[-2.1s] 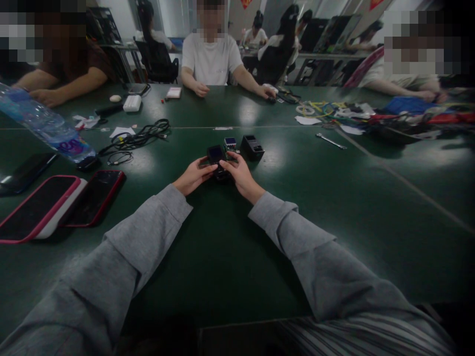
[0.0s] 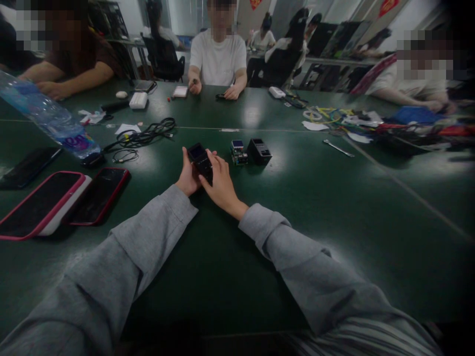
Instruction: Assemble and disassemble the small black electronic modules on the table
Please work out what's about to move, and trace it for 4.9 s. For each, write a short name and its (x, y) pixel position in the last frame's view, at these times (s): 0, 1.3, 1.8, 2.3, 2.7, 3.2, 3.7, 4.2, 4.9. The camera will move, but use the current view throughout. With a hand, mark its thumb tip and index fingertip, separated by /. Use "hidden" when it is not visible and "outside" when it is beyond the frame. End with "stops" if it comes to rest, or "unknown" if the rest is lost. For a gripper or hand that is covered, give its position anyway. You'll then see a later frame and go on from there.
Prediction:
black plastic module casing: (200, 162) (218, 152) stops
left hand: (185, 146)/(211, 149) (176, 140)/(200, 147) (182, 140)/(201, 144) (189, 143)/(192, 139) (197, 158)/(194, 146) (202, 166)/(205, 156) stops
right hand: (201, 176)/(207, 151) (192, 167)/(191, 148) (193, 163)/(191, 145) (194, 164)/(194, 147) (212, 174)/(205, 163) (243, 168)/(239, 155) (242, 169)/(240, 155) (223, 175)/(219, 157) (236, 164)/(236, 151)

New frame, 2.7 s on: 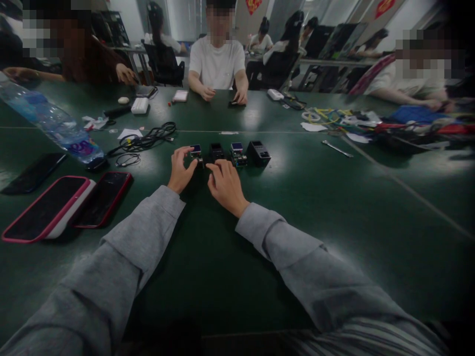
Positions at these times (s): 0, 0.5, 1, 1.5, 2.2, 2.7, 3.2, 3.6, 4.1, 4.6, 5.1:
left hand: (197, 161)/(195, 149) (203, 169)/(205, 158) (200, 167)/(205, 160) (200, 167)/(206, 160) (200, 167)/(206, 160) (201, 167)/(206, 160) (195, 159)/(199, 156) (188, 158)/(190, 154) (175, 158)/(181, 150) (185, 166)/(184, 157) (185, 166)/(186, 157)
right hand: (212, 176)/(206, 166) (243, 170)/(239, 157) (242, 171)/(240, 157) (223, 177)/(219, 160) (236, 167)/(235, 153) (233, 168)/(233, 155) (257, 159)/(257, 149) (255, 161)/(254, 151) (258, 157)/(263, 145) (252, 162)/(254, 149) (257, 159)/(260, 147)

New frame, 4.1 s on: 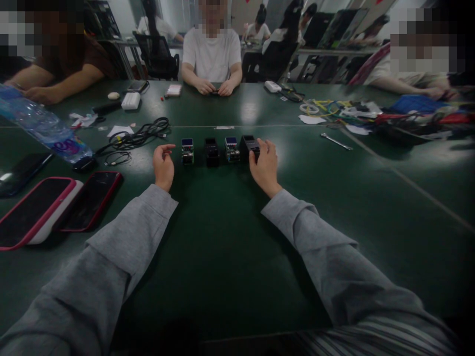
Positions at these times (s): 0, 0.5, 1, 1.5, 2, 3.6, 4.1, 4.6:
black plastic module casing: (250, 147) (249, 148) (250, 146) (252, 150) (253, 146) (442, 244) stops
left hand: (167, 156)/(172, 147) (178, 164)/(177, 154) stops
right hand: (253, 153)/(258, 140) (248, 158)/(249, 144) (252, 154)/(255, 142) (259, 149)/(265, 144) (260, 148)/(260, 144) unknown

